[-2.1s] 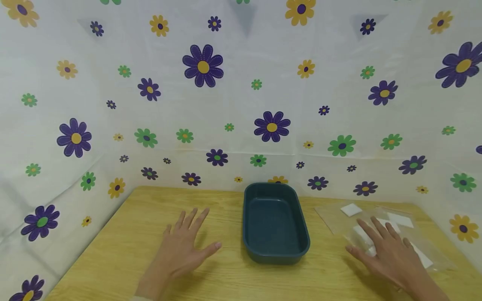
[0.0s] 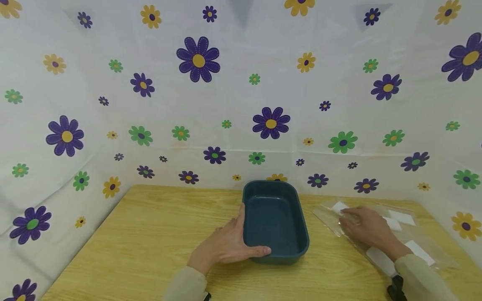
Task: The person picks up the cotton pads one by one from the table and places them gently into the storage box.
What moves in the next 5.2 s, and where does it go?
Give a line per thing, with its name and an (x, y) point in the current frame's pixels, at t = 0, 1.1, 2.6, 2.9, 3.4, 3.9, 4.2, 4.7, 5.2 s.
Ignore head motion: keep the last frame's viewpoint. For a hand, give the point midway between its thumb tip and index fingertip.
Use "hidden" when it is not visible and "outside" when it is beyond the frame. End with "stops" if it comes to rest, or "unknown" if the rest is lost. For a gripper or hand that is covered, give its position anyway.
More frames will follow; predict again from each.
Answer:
cotton pad in clear zip bag: (335, 212) (326, 211) (280, 210) (274, 213) (270, 227) stops
right hand: (338, 214) (335, 206) (290, 204) (283, 207) (289, 211) (305, 209) (317, 212) (345, 214) (363, 223)

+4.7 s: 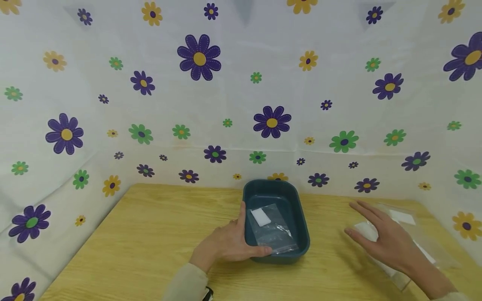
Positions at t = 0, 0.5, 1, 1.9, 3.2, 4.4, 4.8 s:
cotton pad in clear zip bag: (386, 268) (386, 268) (386, 268) (382, 261) (374, 242) (328, 217) (311, 215)
right hand: (345, 214) (364, 223) (370, 233) (370, 247) (365, 229) (323, 204) (306, 201)

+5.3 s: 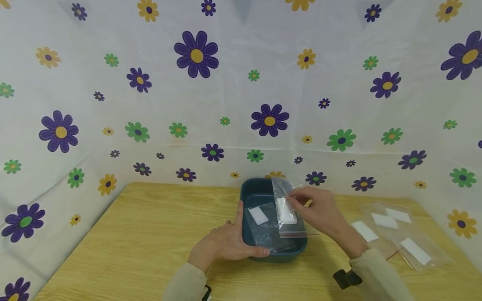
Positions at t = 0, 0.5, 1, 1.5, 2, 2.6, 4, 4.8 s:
cotton pad in clear zip bag: (290, 212) (278, 214) (273, 228) stops
right hand: (288, 198) (276, 200) (272, 203) (278, 206) (288, 205) (311, 204) (392, 217) (401, 232)

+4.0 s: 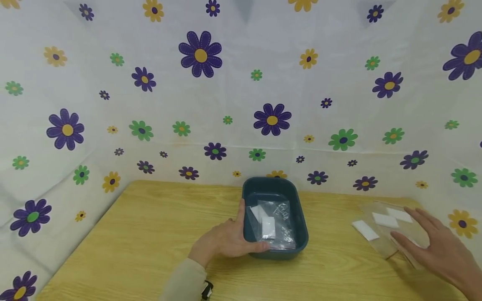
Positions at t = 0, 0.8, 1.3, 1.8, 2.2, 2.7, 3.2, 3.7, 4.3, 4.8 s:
cotton pad in clear zip bag: (418, 250) (418, 250) (415, 249) (413, 249) (410, 247) (403, 235) (387, 216) (364, 205) (341, 201) (323, 201)
right hand: (394, 217) (402, 232) (405, 243) (405, 250) (405, 246) (405, 228) (390, 212) (366, 201) (342, 196) (327, 198)

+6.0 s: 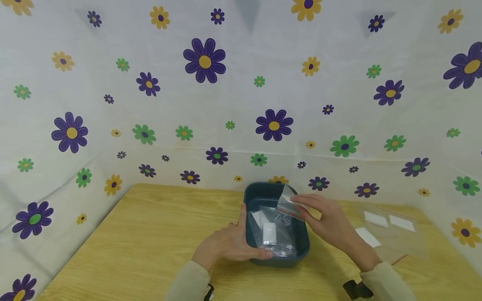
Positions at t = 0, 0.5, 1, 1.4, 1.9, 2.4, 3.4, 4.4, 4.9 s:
cotton pad in clear zip bag: (290, 204) (283, 208) (279, 210) (276, 225) stops
right hand: (294, 204) (287, 208) (284, 210) (282, 214) (294, 207) (312, 205) (349, 207) (370, 213) (367, 220)

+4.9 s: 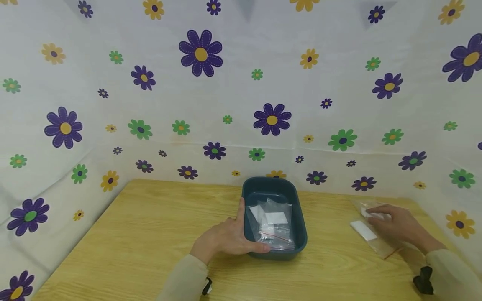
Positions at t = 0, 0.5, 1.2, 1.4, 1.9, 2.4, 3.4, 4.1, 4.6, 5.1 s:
cotton pad in clear zip bag: (371, 212) (368, 209) (360, 206) (354, 203) (338, 200) (317, 197) (281, 195) (274, 201) (272, 215) (274, 217)
right hand: (364, 213) (366, 210) (358, 205) (353, 204) (338, 201) (318, 198) (285, 200) (279, 203) (278, 204) (292, 201)

